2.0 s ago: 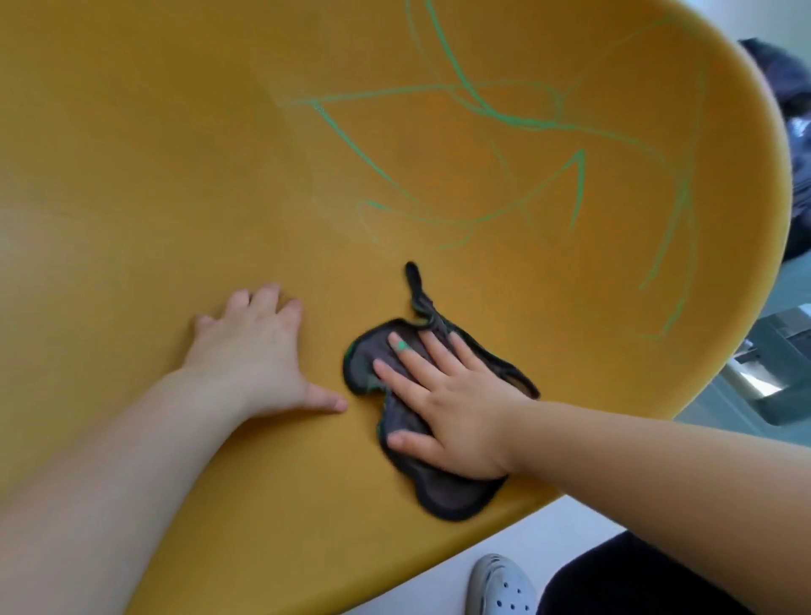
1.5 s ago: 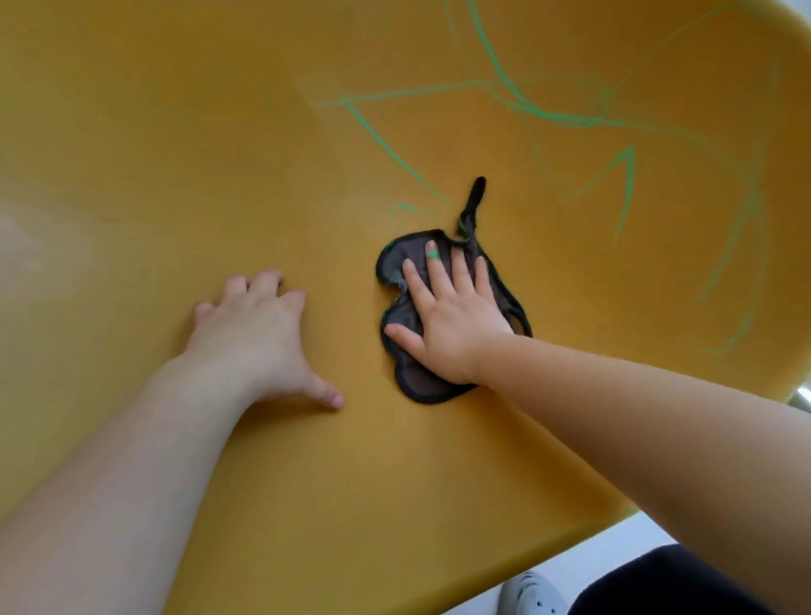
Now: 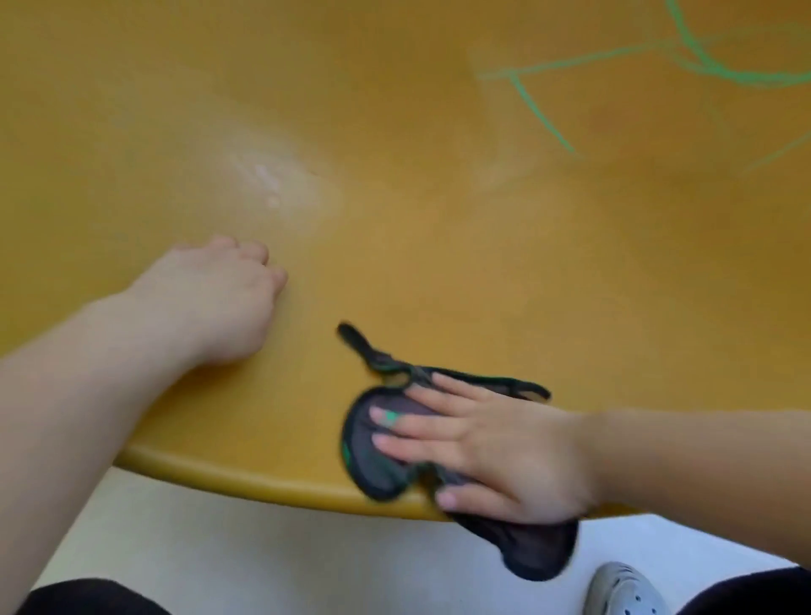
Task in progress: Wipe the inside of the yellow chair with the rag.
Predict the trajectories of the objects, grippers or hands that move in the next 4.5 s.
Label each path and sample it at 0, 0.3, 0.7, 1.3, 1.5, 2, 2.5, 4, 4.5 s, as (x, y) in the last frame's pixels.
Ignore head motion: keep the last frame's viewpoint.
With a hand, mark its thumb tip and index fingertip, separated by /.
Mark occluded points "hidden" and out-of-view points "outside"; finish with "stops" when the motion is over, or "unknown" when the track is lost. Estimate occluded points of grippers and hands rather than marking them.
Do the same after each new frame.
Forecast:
dark gray rag: (444, 450) (535, 274) (380, 504) (338, 476) (445, 467) (412, 449) (546, 354) (789, 358) (760, 269)
left hand: (272, 294)/(284, 272) (256, 298)/(268, 269) (241, 286)/(254, 270) (251, 289)/(261, 266) (253, 293)/(262, 270) (356, 362)/(342, 345) (444, 303)/(445, 283) (615, 377)/(592, 257) (619, 341)/(616, 212)
right hand: (438, 486)/(382, 432) (486, 270)/(499, 224) (410, 572)/(343, 498) (380, 597)/(317, 446) (462, 522)/(410, 421) (390, 503)/(359, 389) (519, 320)/(555, 283) (721, 396)/(746, 292) (670, 275)/(727, 189)

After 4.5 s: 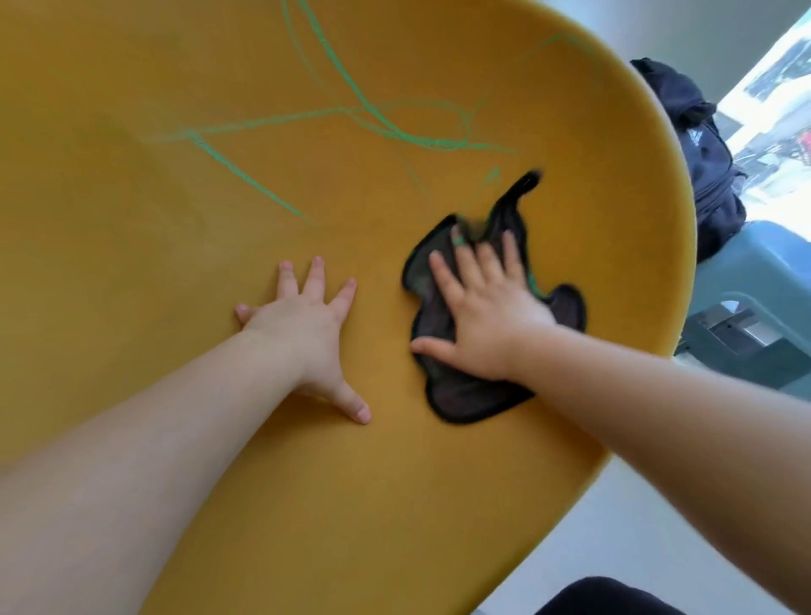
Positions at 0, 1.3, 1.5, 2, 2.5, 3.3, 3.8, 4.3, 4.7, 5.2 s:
dark gray rag: (475, 317) (443, 268) (457, 307) (423, 235) (573, 195) (557, 160) (439, 291) (484, 239) (447, 375) (368, 285)
left hand: (376, 425)/(354, 275) (373, 421)/(355, 279) (373, 421)/(353, 280) (373, 420)/(356, 280) (341, 414)/(354, 287) (369, 406)/(367, 283) (370, 409)/(365, 294) (370, 410)/(365, 291) (289, 392)/(257, 289) (214, 410)/(166, 260)
right hand: (409, 338)/(438, 245) (391, 287)/(430, 190) (413, 330)/(430, 233) (369, 256)/(410, 167) (513, 230)/(562, 104) (509, 195)/(546, 88) (389, 296)/(412, 224) (420, 240)/(472, 164) (399, 376)/(391, 309) (311, 285)/(337, 221)

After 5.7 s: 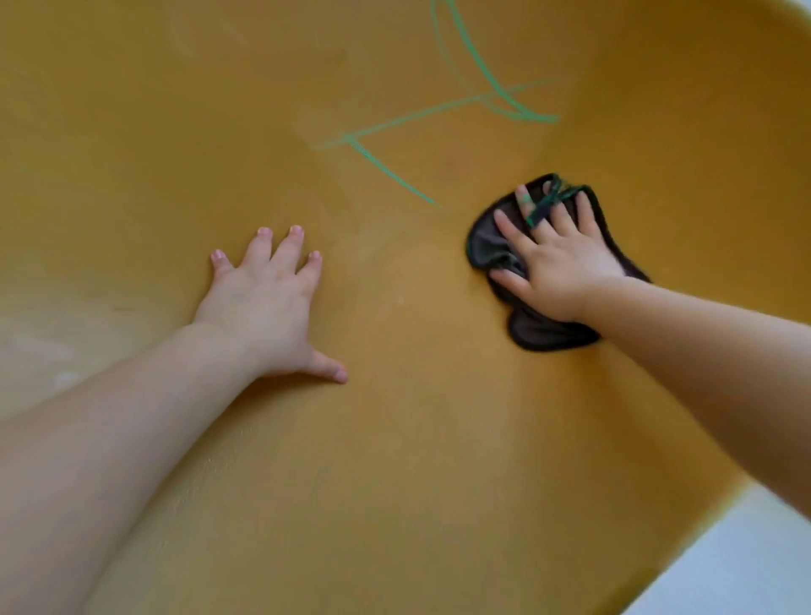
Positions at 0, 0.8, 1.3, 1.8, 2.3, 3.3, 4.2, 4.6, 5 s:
dark gray rag: (542, 262) (431, 428) (564, 221) (402, 273) (345, 274) (461, 53) (248, 70) (91, 38) (419, 151)
left hand: (358, 378)/(318, 246) (327, 364)/(274, 273) (327, 310)/(266, 195) (324, 319)/(245, 209) (323, 320)/(245, 205) (332, 323)/(251, 212) (334, 333)/(266, 246) (330, 324)/(269, 219) (328, 331)/(273, 271)
right hand: (492, 264)/(503, 210) (389, 461)/(366, 382) (509, 220)/(567, 164) (388, 297)/(370, 238) (323, 308)/(308, 244) (413, 42)/(487, 6) (245, 108)/(222, 1) (71, 95)/outside (375, 164)/(416, 107)

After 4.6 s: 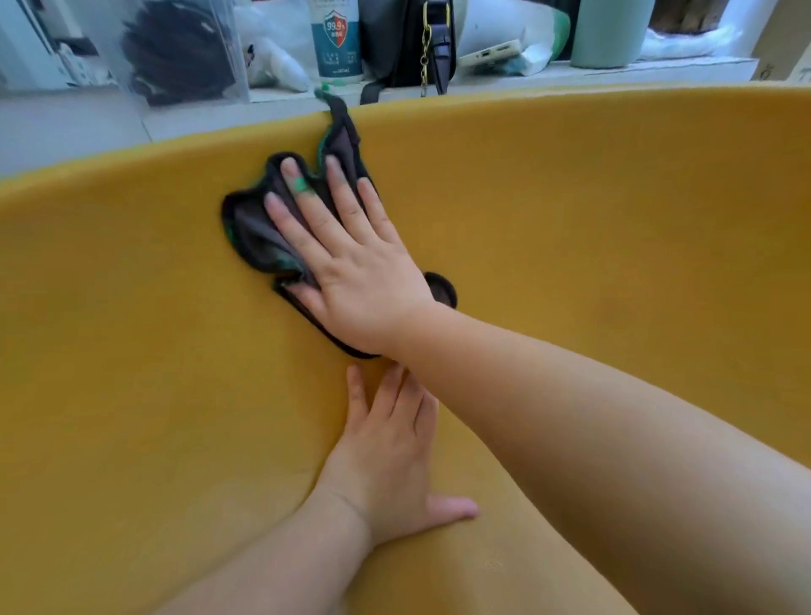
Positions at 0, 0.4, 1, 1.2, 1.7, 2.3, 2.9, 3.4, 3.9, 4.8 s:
dark gray rag: (317, 241) (584, 305) (687, 420) (482, 383) (503, 451) (347, 347) (384, 247) (468, 497) outside outside
left hand: (479, 505)/(423, 372) (475, 513)/(419, 423) (378, 478)/(359, 400) (309, 496)/(287, 423) outside/(109, 484) outside outside (16, 471)/(7, 268) outside/(302, 524) outside/(509, 456)
right hand: (294, 282)/(281, 199) (532, 316)/(580, 260) (623, 419)/(674, 347) (430, 370)/(504, 324) (477, 470)/(473, 392) (280, 370)/(333, 274) (338, 235)/(404, 186) (404, 568)/(413, 444) outside outside

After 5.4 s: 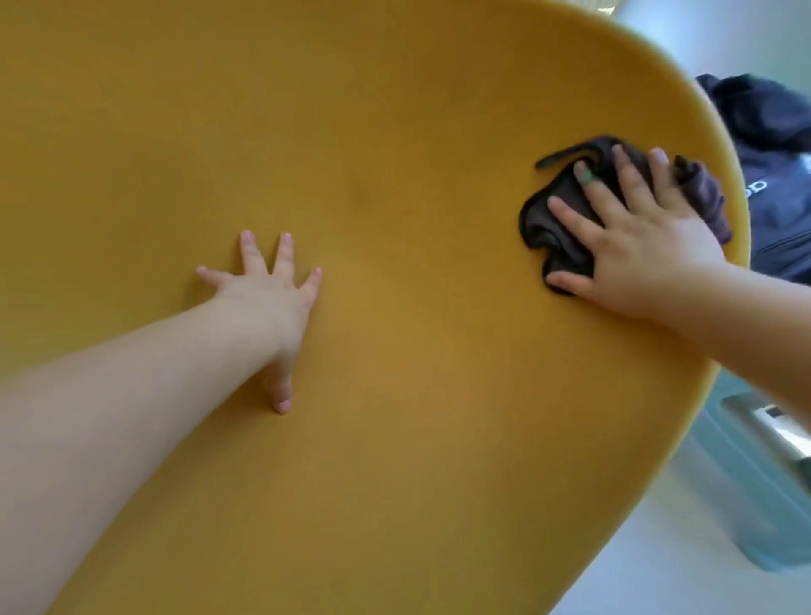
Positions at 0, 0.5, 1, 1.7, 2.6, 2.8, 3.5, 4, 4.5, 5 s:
dark gray rag: (608, 209) (466, 255) (395, 247) (404, 216) (600, 154) (554, 310) (372, 257) (389, 384) outside outside
left hand: (295, 413)/(319, 263) (291, 414)/(317, 268) (284, 415)/(323, 275) (282, 412)/(324, 275) (288, 416)/(323, 274) (290, 414)/(327, 277) (133, 456)/(147, 348) outside unknown
right hand: (546, 271)/(564, 203) (436, 285)/(433, 224) (376, 283)/(365, 230) (383, 264)/(380, 183) (552, 205)/(589, 115) (517, 340)/(520, 273) (314, 255)/(370, 222) (347, 393)/(369, 346) outside outside

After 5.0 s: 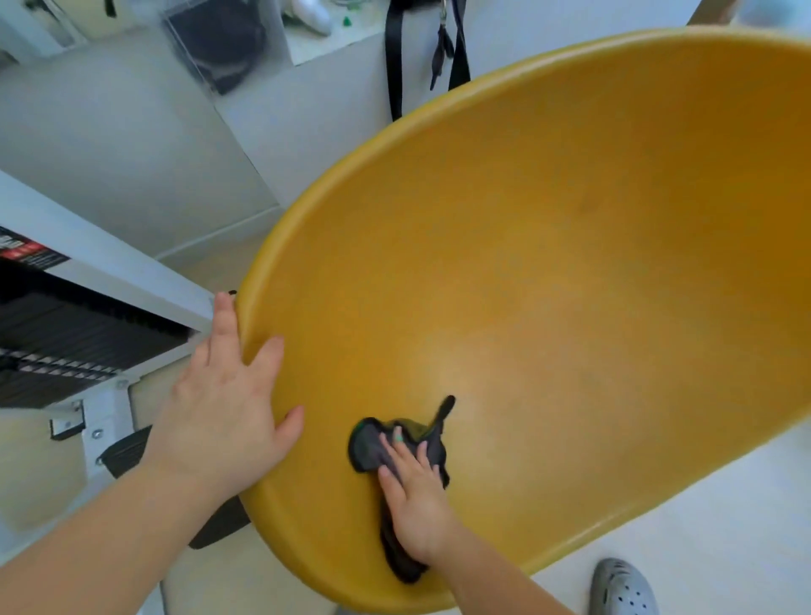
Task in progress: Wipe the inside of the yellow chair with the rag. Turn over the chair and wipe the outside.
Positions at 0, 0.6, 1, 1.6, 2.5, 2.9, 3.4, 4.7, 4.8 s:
dark gray rag: (399, 476) (437, 437) (380, 409) (381, 422) outside outside outside (769, 265) (779, 269)
left hand: (299, 418)/(270, 353) (410, 603)/(354, 502) outside (298, 474)/(316, 391) (635, 590)/(590, 516) outside outside (622, 426)/(569, 384) (644, 424)/(593, 383)
right hand: (380, 461)/(378, 432) (454, 414)/(431, 398) (360, 375)/(398, 332) (343, 420)/(398, 343) outside outside (765, 524)/(777, 501) (711, 304)/(719, 321) (738, 322)/(735, 337)

